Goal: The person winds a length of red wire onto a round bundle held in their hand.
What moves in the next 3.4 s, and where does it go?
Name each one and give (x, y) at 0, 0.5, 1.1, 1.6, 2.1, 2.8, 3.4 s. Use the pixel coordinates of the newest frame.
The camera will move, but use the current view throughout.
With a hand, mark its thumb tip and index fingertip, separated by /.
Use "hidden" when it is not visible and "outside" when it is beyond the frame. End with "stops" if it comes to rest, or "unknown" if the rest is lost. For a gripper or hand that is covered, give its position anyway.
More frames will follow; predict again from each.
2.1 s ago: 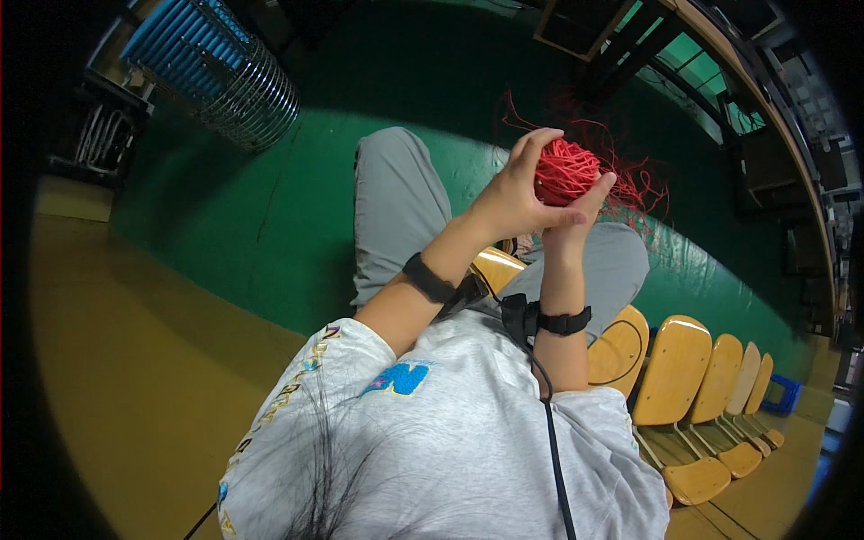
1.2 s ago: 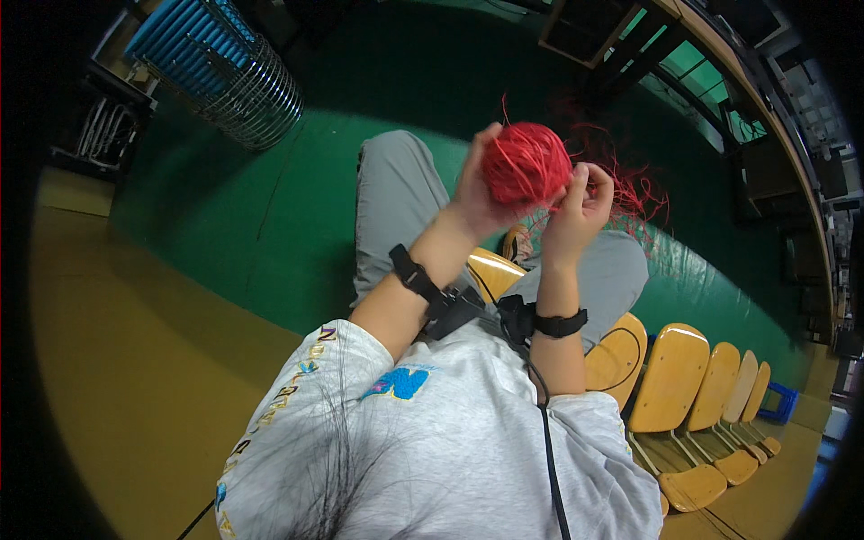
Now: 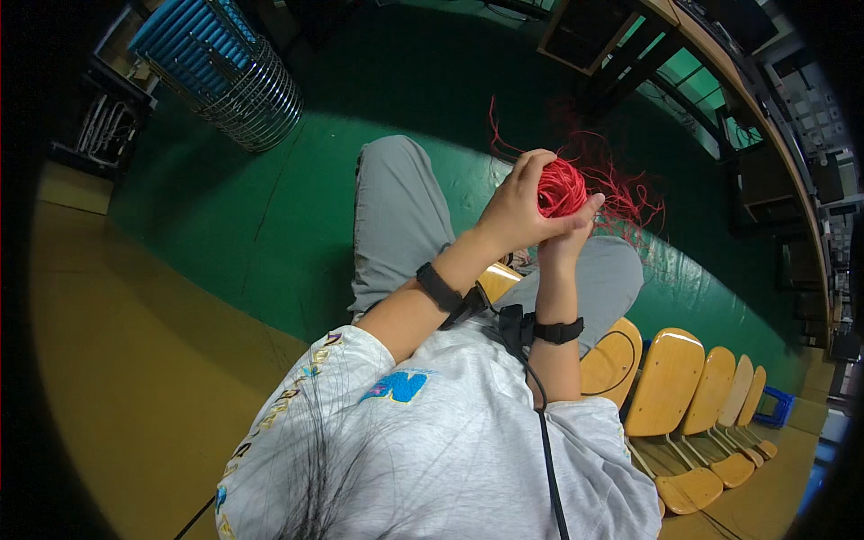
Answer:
ball of red wire: (558, 189) (537, 181) (542, 202) (550, 210) (555, 206) (546, 194) (522, 172)
left hand: (580, 217)/(554, 157) (509, 133)/(553, 153) (513, 150)/(556, 169) (532, 160)/(561, 180) (554, 178)/(554, 161) (528, 150)/(537, 159) (489, 135)/(504, 139)
right hand: (606, 198)/(566, 175) (592, 180)/(569, 175) (622, 194)/(580, 189) (626, 201)/(571, 173) (597, 201)/(553, 173) (593, 186)/(554, 174) (569, 175)/(549, 163)

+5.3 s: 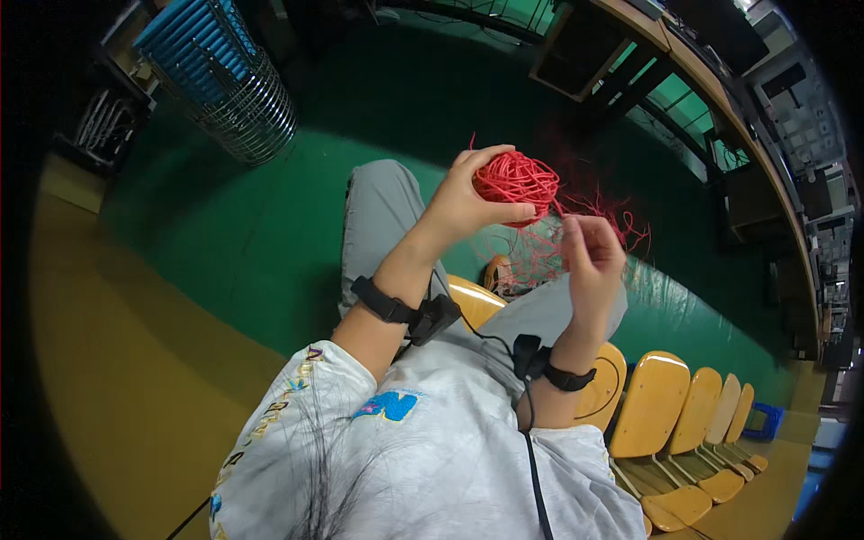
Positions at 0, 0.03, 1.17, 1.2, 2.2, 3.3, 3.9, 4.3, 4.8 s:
ball of red wire: (517, 188) (518, 186) (530, 194) (531, 194) (498, 183) (527, 192) (502, 167) (508, 184) (514, 206)
left hand: (528, 216)/(509, 151) (529, 212)/(510, 150) (500, 154)/(527, 158) (500, 153)/(523, 151) (463, 153)/(502, 167) (538, 233)/(531, 161) (475, 140)/(502, 143) (479, 154)/(512, 164) (490, 166)/(521, 185)
right hand: (569, 222)/(567, 227) (567, 220)/(565, 227) (530, 219)/(549, 193) (534, 219)/(544, 195) (509, 213)/(540, 176) (552, 204)/(537, 203) (512, 216)/(537, 183) (511, 220)/(556, 182) (502, 253)/(556, 179)

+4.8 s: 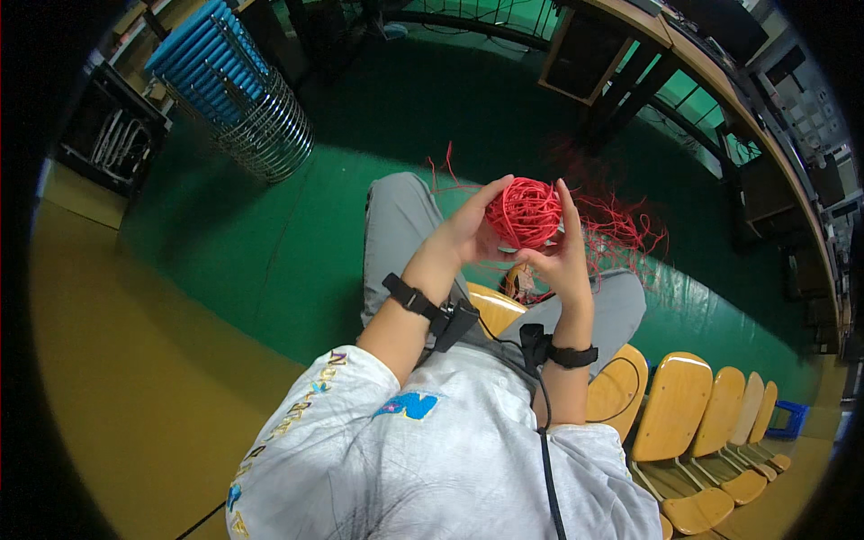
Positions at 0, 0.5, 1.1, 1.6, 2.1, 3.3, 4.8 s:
ball of red wire: (524, 212) (543, 210) (536, 199) (522, 187) (528, 213) (587, 220) (638, 225)
left hand: (499, 174)/(531, 191) (541, 217)/(528, 179) (549, 233)/(523, 173) (509, 175)/(508, 168) (515, 171)/(531, 190) (544, 245)/(550, 218) (541, 218)/(539, 205)
right hand: (514, 258)/(563, 184) (554, 216)/(560, 206) (568, 212)/(557, 195) (534, 227)/(557, 183) (504, 257)/(570, 185) (590, 228)/(615, 198) (666, 243)/(657, 214)

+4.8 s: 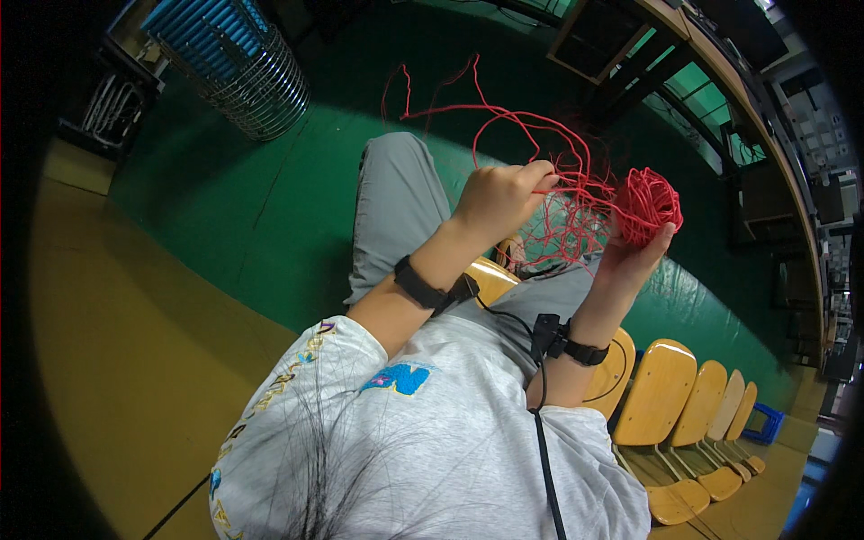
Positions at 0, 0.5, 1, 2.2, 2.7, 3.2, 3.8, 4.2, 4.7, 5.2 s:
ball of red wire: (647, 207) (639, 205) (642, 212) (627, 209) (613, 209) (546, 215) (529, 211) (543, 195) (556, 166) (569, 157)
left hand: (547, 187)/(547, 174) (551, 199)/(553, 178) (531, 165)/(531, 165) (522, 203)/(544, 192) (537, 183)/(521, 184) (531, 151)/(518, 160) (523, 156)/(516, 170) (546, 168)/(549, 176) (550, 180)/(552, 159) (567, 181)/(573, 167)
right hand: (675, 228)/(666, 198) (662, 219)/(658, 197) (653, 215)/(665, 207) (626, 211)/(659, 197) (626, 239)/(652, 195) (524, 243)/(573, 196) (514, 241)/(535, 200) (520, 206)/(520, 196) (529, 177)/(536, 167) (535, 163)/(550, 150)

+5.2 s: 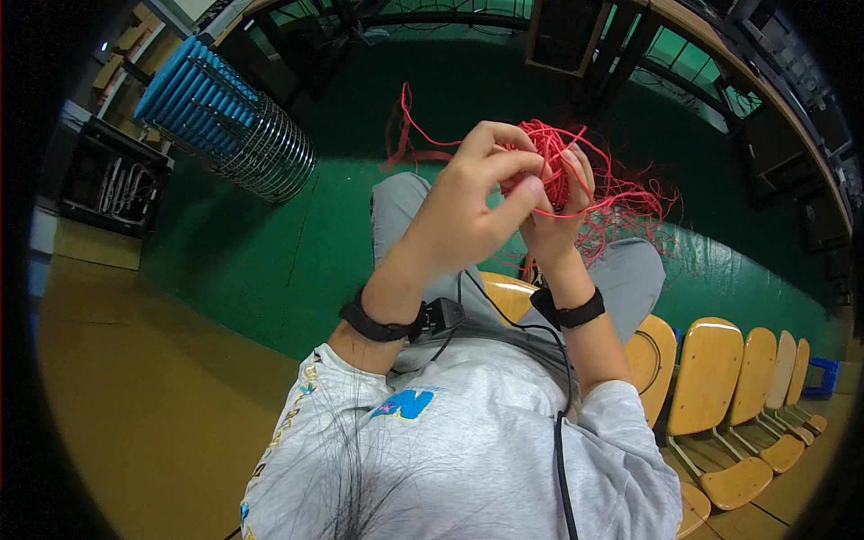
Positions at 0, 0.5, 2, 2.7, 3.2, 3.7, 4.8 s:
ball of red wire: (539, 165) (536, 183) (510, 187) (453, 100) (397, 47) (362, 18) (207, 74)
left hand: (534, 190)/(540, 175) (498, 162)/(499, 118) (527, 172)/(536, 159) (468, 89)/(457, 68) (367, 21)/(394, 14) outside (173, 86)/(202, 59)
right hand: (515, 178)/(521, 163) (522, 198)/(530, 202) (507, 211)/(517, 200) (529, 238)/(542, 195) (591, 166)/(578, 166) (468, 209)/(468, 191) (683, 131)/(687, 142)

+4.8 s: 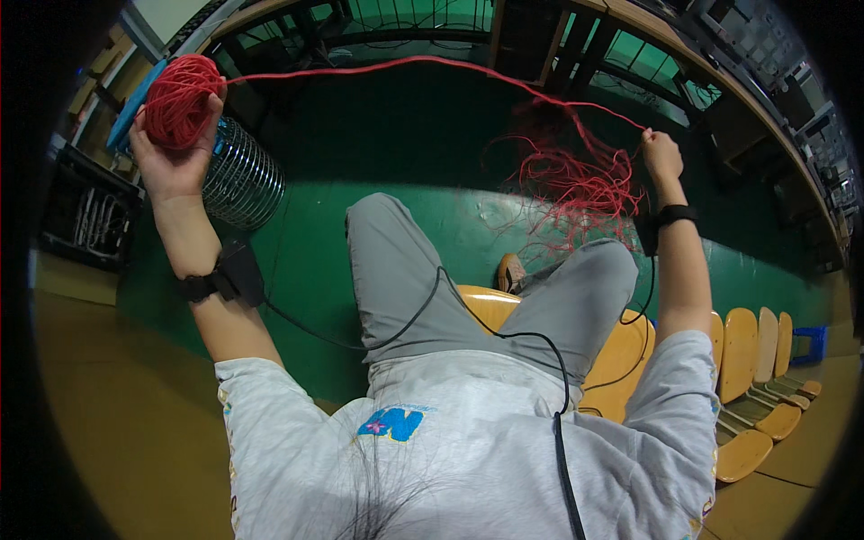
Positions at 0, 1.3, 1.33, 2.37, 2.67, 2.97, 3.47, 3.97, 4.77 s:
ball of red wire: (182, 101) (164, 148) (164, 147) (203, 148) (250, 152) (333, 170) (429, 178) (418, 208) (440, 206)
left hand: (150, 114)/(176, 85) (136, 159)/(170, 118) (136, 159)/(171, 118) (174, 156)/(206, 127) (221, 138)/(247, 120) (324, 141)/(343, 128) (451, 193)/(419, 139) (448, 250)/(407, 145) (392, 235)/(427, 140)
right hand: (644, 129)/(649, 139) (681, 104)/(669, 94) (686, 99)/(675, 89) (791, 68)/(788, 64) (760, 177)/(769, 181) (705, 171)/(704, 167) (484, 214)/(472, 238) (583, 202)/(556, 228) (502, 209)/(463, 203)

